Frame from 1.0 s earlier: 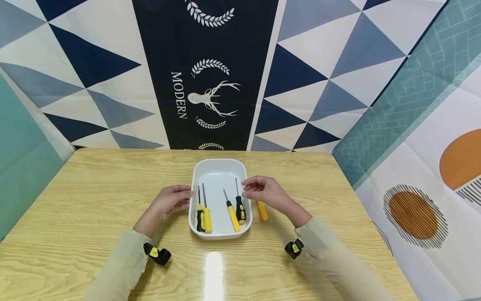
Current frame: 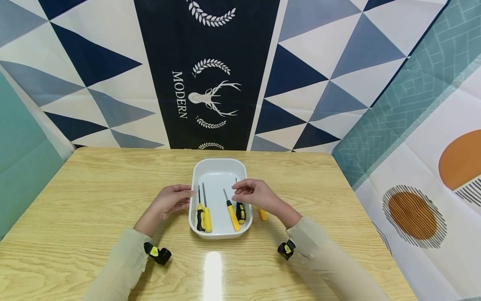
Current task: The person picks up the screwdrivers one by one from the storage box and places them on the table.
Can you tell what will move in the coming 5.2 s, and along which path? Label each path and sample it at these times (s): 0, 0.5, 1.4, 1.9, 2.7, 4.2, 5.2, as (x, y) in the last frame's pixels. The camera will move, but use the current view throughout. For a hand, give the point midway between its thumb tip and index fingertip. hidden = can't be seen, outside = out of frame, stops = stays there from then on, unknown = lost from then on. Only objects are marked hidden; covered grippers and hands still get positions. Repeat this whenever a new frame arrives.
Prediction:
right hand: (241, 193) (238, 194) (230, 197) (227, 198) (221, 202) (216, 209) (215, 212)

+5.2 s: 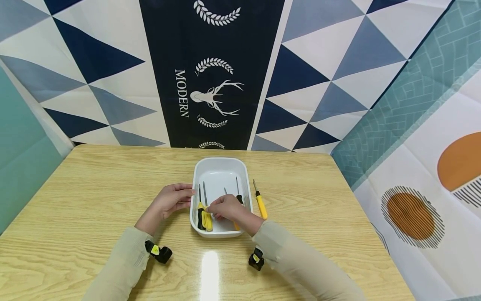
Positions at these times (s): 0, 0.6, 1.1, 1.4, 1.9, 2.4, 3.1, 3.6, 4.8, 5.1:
long screwdriver with all-yellow handle: (207, 212) (207, 212) (207, 212) (207, 212) (206, 211) (207, 211) (208, 211) (210, 210) (215, 205) (216, 202)

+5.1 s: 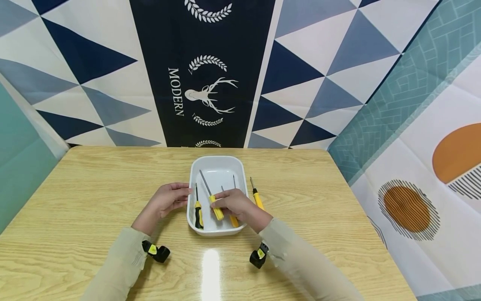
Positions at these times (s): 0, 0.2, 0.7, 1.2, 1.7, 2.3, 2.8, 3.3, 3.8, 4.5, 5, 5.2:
long screwdriver with all-yellow handle: (213, 201) (215, 199) (219, 196) (221, 194) (223, 193) (227, 190) (228, 188) (233, 186) (238, 185) (244, 184) (248, 183) (249, 184)
right hand: (219, 202) (221, 201) (225, 196) (226, 195) (229, 194) (233, 192) (235, 188) (239, 187) (245, 185) (251, 184) (255, 184) (255, 184)

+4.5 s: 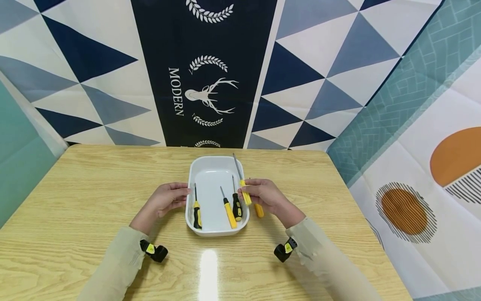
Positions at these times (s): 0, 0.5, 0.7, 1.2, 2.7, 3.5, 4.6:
long screwdriver with all-yellow handle: (243, 185) (247, 184) (248, 185) (253, 185) (265, 187) (267, 191) (269, 196)
right hand: (250, 184) (254, 185) (254, 185) (260, 185) (274, 187) (275, 191) (277, 196)

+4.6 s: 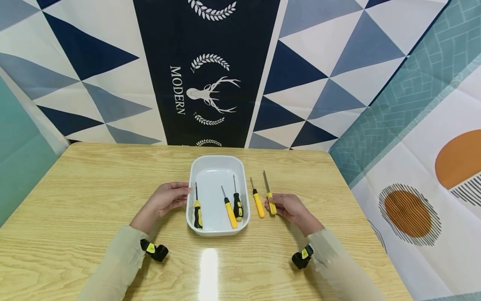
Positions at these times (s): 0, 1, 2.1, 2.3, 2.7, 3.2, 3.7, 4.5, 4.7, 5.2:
right hand: (278, 196) (278, 196) (277, 201) (277, 201) (277, 202) (279, 200) (283, 193) (280, 186) (278, 185) (272, 185)

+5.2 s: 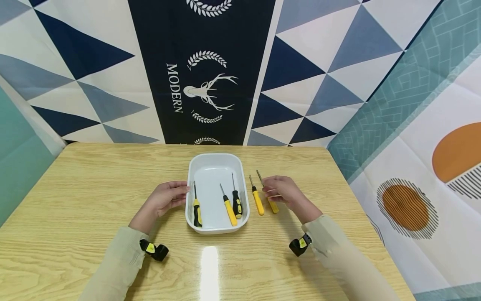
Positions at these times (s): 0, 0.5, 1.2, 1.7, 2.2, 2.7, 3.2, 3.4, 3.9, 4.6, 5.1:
right hand: (271, 182) (265, 181) (259, 182) (255, 182) (250, 184) (247, 186) (244, 187) (242, 187) (238, 188) (234, 189) (230, 192)

